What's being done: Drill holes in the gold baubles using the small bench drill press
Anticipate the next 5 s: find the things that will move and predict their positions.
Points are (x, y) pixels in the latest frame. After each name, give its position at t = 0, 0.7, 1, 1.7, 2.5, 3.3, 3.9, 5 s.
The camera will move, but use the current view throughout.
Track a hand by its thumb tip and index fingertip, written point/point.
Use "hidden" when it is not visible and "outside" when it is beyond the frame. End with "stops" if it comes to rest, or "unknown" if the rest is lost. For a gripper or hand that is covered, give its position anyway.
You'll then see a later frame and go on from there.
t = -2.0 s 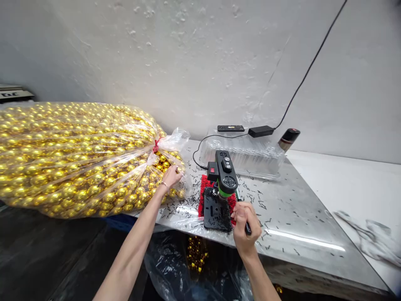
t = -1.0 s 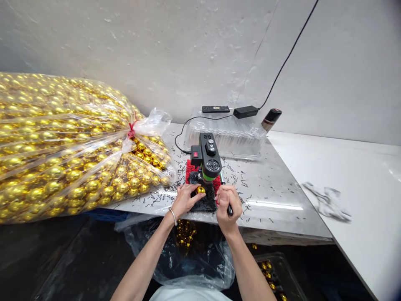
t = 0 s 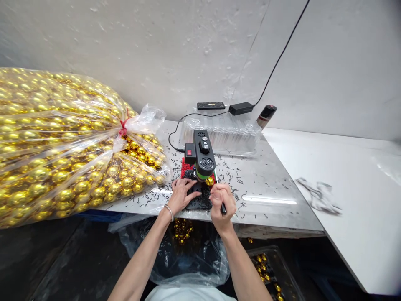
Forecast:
black drill press lever: (222, 204) (228, 189) stops
gold bauble: (210, 181) (210, 181) (224, 167) (230, 172) (188, 206) (179, 195) (182, 193) (189, 187)
left hand: (199, 191)/(198, 183) (179, 210)/(178, 197) (176, 208)/(177, 201) (201, 220)/(203, 215) (186, 205)/(188, 204) (176, 194)/(180, 192) (180, 192)/(182, 191) (193, 187)/(189, 183)
right hand: (217, 192)/(211, 200) (227, 182)/(230, 167) (223, 169)/(224, 160) (227, 173)/(229, 167) (199, 224)/(193, 209) (210, 193)/(209, 180) (210, 191)/(207, 186) (218, 188)/(216, 190)

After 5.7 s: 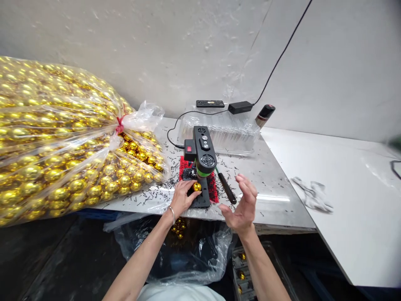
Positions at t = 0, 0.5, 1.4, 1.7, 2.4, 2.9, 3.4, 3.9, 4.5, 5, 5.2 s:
black drill press lever: (227, 189) (217, 203) (224, 200) (221, 201) (221, 202) (221, 202) (223, 202) (229, 189) (217, 203) (214, 203) (225, 199)
gold bauble: (197, 187) (197, 188) (196, 212) hidden hidden hidden hidden hidden hidden hidden hidden
gold bauble: hidden hidden hidden hidden hidden (184, 187) (186, 188) (191, 187) (196, 188) stops
left hand: (199, 192)/(197, 183) (200, 192)/(198, 183) (196, 217)/(197, 202) (190, 239)/(192, 222) unknown
right hand: (219, 203)/(238, 183) (213, 196)/(209, 200) (218, 187)/(214, 198) (216, 189)/(213, 202) (215, 189)/(212, 201) (214, 189)/(212, 201) (216, 188)/(213, 199) (220, 174)/(218, 189) (215, 195)/(208, 201) (210, 197)/(206, 202) (219, 186)/(215, 198)

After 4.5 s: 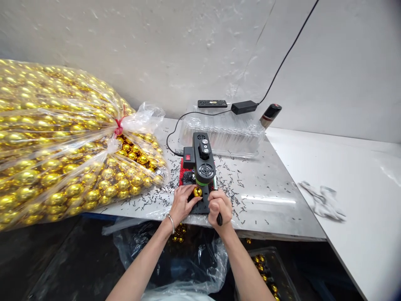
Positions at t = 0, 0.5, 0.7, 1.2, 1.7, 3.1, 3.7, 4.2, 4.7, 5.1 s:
black drill press lever: (219, 212) (215, 211) (227, 209) (223, 210) (223, 211) (218, 212) (219, 214) (225, 208) stops
gold bauble: hidden hidden hidden hidden hidden (198, 192) (198, 192) (184, 247) hidden hidden
left hand: (199, 196)/(198, 187) (200, 196)/(198, 187) (198, 196)/(197, 186) (168, 196)/(172, 190) (165, 169)/(164, 167) (201, 196)/(198, 187) (200, 194)/(198, 186) (183, 229)/(181, 211) (158, 169)/(159, 168) (153, 180)/(157, 178)
right hand: (216, 203)/(209, 210) (211, 204)/(207, 209) (220, 195)/(216, 208) (218, 196)/(214, 211) (217, 197)/(213, 209) (215, 204)/(209, 209) (215, 201)/(209, 209) (219, 193)/(215, 206) stops

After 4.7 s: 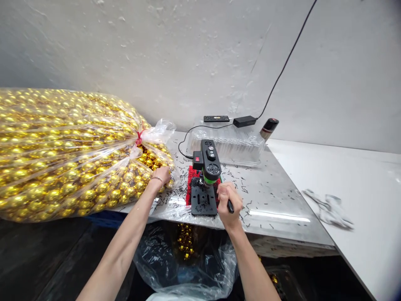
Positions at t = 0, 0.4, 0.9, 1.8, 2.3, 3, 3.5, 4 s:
black drill press lever: (228, 201) (229, 203) (229, 204) (226, 208) (221, 208) (228, 204) stops
gold bauble: hidden (169, 182) (200, 193) (206, 192) (205, 193) (193, 242) hidden hidden
left hand: (169, 174)/(170, 173) (167, 182)/(170, 180) (202, 197)/(200, 189) (208, 200)/(205, 191) (208, 200)/(205, 190) (186, 205)/(187, 196) (178, 169)/(176, 171) (196, 193)/(195, 190)
right hand: (223, 191)/(219, 200) (223, 192)/(218, 199) (223, 192)/(218, 200) (222, 198)/(216, 205) (219, 201)/(214, 207) (223, 192)/(220, 205) stops

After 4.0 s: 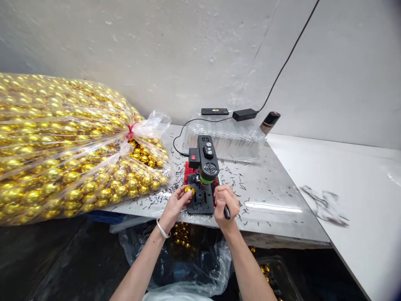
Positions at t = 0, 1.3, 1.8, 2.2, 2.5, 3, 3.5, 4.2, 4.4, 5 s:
black drill press lever: (226, 207) (233, 201) (229, 208) (222, 212) (218, 212) (229, 208) (226, 208) (227, 209) (226, 210) (224, 212)
gold bauble: (189, 191) (197, 193) (201, 193) (201, 194) (202, 194) (198, 234) hidden hidden hidden hidden
gold bauble: hidden hidden hidden hidden hidden hidden hidden (189, 193) (195, 192) (202, 193)
left hand: (192, 191)/(191, 187) (199, 196)/(199, 188) (203, 196)/(201, 187) (203, 197)/(201, 188) (203, 197)/(201, 188) (201, 237)/(198, 215) (166, 166)/(168, 165) (190, 193)/(190, 184) (199, 194)/(197, 187) (204, 196)/(202, 188)
right hand: (220, 194)/(216, 207) (225, 192)/(220, 197) (222, 197)/(217, 206) (218, 208)/(212, 212) (215, 208)/(210, 213) (224, 195)/(217, 202) (223, 197)/(216, 206) (222, 198)/(216, 209) (222, 199)/(215, 209) (219, 204)/(214, 210)

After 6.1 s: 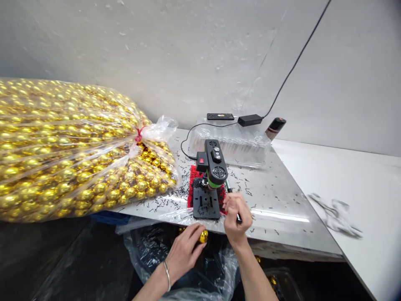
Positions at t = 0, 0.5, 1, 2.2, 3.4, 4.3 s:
gold bauble: hidden hidden hidden (207, 197) (205, 227) hidden
left hand: (203, 241)/(206, 224) (169, 169)/(170, 169) unknown
right hand: (232, 201)/(226, 212) (230, 203)/(223, 212) (229, 204)/(223, 214) (227, 210)/(220, 216) (233, 196)/(225, 201) (229, 201)/(223, 209)

